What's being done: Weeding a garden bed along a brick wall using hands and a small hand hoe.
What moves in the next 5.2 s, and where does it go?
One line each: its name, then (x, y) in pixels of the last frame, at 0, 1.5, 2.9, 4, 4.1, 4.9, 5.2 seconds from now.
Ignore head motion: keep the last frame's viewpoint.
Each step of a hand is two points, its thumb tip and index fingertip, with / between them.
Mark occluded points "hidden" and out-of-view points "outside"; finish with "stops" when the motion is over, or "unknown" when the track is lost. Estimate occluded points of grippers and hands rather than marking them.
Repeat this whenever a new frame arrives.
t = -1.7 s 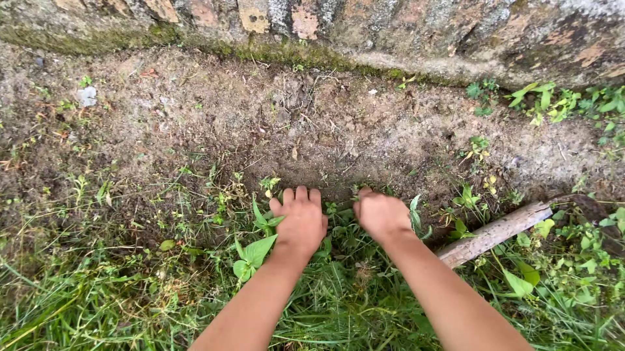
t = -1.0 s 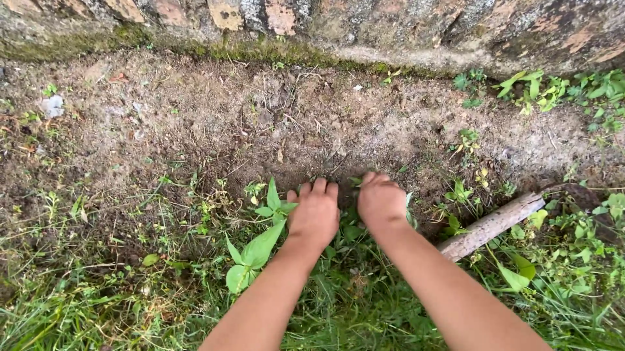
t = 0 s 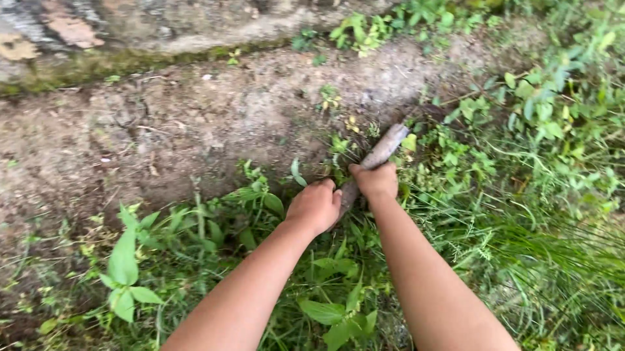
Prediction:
small hand hoe with wooden handle: (383, 151) (316, 182) (311, 187) (226, 199) (236, 241) (216, 182) (239, 236)
left hand: (339, 194)/(329, 191) (238, 226)/(208, 215) (243, 235)/(208, 221) (197, 274)/(191, 294) (196, 273)/(190, 288) (185, 282)/(186, 285) (191, 292)/(193, 290)
right hand: (354, 167)/(391, 168) (314, 205)/(314, 203) (313, 194)/(315, 173) (233, 214)/(239, 180) (232, 256)/(239, 218) (217, 203)/(227, 163) (238, 257)/(244, 220)

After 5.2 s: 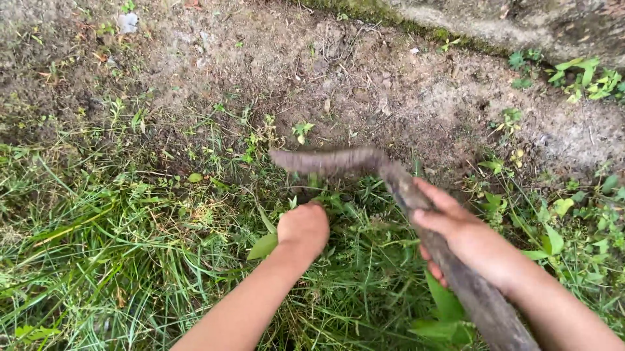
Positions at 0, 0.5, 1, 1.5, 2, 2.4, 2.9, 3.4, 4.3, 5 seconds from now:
small hand hoe with wooden handle: (415, 200) (412, 192) (433, 200) (418, 201) (400, 132) (391, 120) (366, 142) (308, 155) (316, 185) (324, 138)
left hand: (313, 220)/(311, 220) (306, 220)/(303, 223) (321, 229)/(310, 223) (315, 186)/(299, 174) (284, 141)/(280, 139) (258, 172)/(256, 172) (261, 169)/(262, 141) (236, 165)/(234, 167) (241, 159)/(226, 144) (244, 135)/(227, 115)
right hand: (410, 217)/(411, 188) (409, 212)/(413, 177) (435, 221)/(430, 189) (421, 217)/(422, 190) (396, 146)/(412, 119) (385, 136)/(405, 110) (356, 146)/(373, 121) (298, 172)/(314, 137) (312, 210)/(325, 175) (319, 147)/(329, 121)

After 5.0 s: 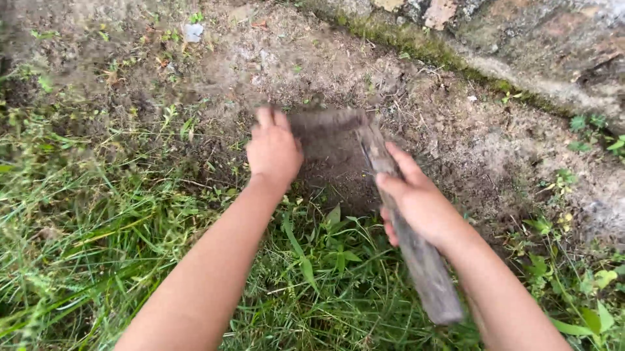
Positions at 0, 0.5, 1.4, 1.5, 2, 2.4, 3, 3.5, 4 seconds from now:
small hand hoe with wooden handle: (381, 168) (362, 220) (433, 228) (434, 244) (479, 216) (505, 228) (525, 267) (516, 265) (471, 281)
left hand: (288, 145)/(275, 123) (277, 146)/(269, 135) (335, 205)/(326, 214) (333, 218)/(322, 226) (403, 232)/(356, 213) (372, 257)/(365, 260) (380, 313)/(383, 293) (353, 238)/(337, 231) (348, 247)/(341, 249)
right hand: (376, 179)/(387, 149) (359, 245)/(371, 205) (438, 231)/(448, 194) (431, 261)/(437, 220) (471, 227)/(479, 196) (505, 236)/(501, 204) (512, 291)/(515, 236) (506, 289)/(520, 230) (469, 314)/(473, 255)

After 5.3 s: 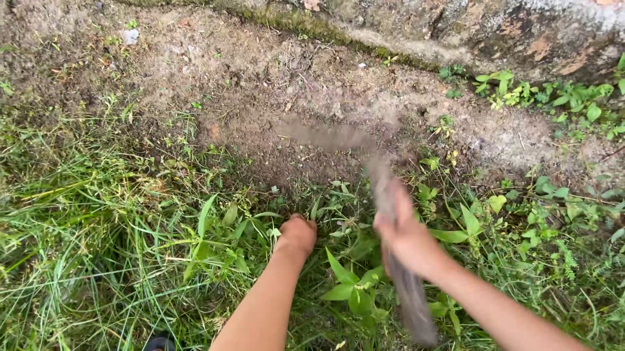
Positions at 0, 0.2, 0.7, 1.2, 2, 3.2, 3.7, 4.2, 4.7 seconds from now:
small hand hoe with wooden handle: (385, 195) (378, 224) (376, 234) (399, 242) (464, 183) (436, 209) (426, 213) (454, 195) (447, 200)
left hand: (309, 225)/(306, 228) (313, 227)/(304, 229) (306, 238)/(307, 236) (316, 239)/(295, 233) (334, 221)/(326, 226) (330, 239)/(329, 245) (331, 247)/(329, 249) (331, 240)/(328, 242) (337, 247)/(334, 249)
right hand: (376, 217)/(396, 178) (372, 247)/(381, 206) (377, 263)/(381, 225) (402, 279)/(407, 233) (457, 200)/(469, 179) (425, 242)/(445, 207) (422, 251)/(437, 217) (443, 229)/(468, 195) (430, 232)/(448, 194)

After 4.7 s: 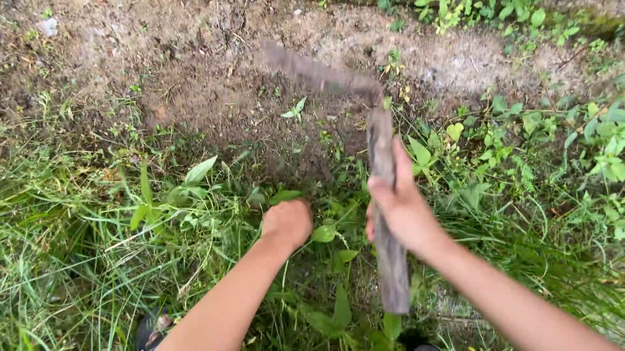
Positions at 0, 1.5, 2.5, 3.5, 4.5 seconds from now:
small hand hoe with wooden handle: (382, 151) (506, 119) (544, 100) (542, 141) (507, 174)
left hand: (299, 216)/(299, 220) (437, 149)/(432, 103) (365, 143)/(363, 142) (424, 149)/(416, 123) (406, 155)/(404, 154)
right hand: (367, 184)/(387, 146) (495, 148)/(496, 128) (520, 133)/(540, 99) (530, 159)/(534, 146) (503, 204)/(511, 179)

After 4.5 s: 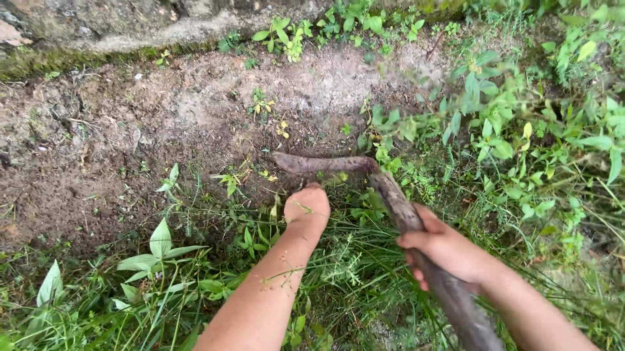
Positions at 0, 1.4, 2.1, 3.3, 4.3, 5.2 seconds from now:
small hand hoe with wooden handle: (398, 205) (405, 221) (415, 221) (370, 195) (327, 118) (333, 169)
left hand: (314, 194)/(314, 193) (332, 208)/(332, 209) (334, 246)/(328, 246) (287, 224)/(282, 225) (281, 202)/(279, 165) (255, 205)/(248, 209)
right hand: (400, 242)/(406, 206) (400, 237)/(411, 213) (411, 240)/(412, 208) (363, 211)/(366, 180) (314, 145)/(323, 127) (316, 193)/(346, 149)

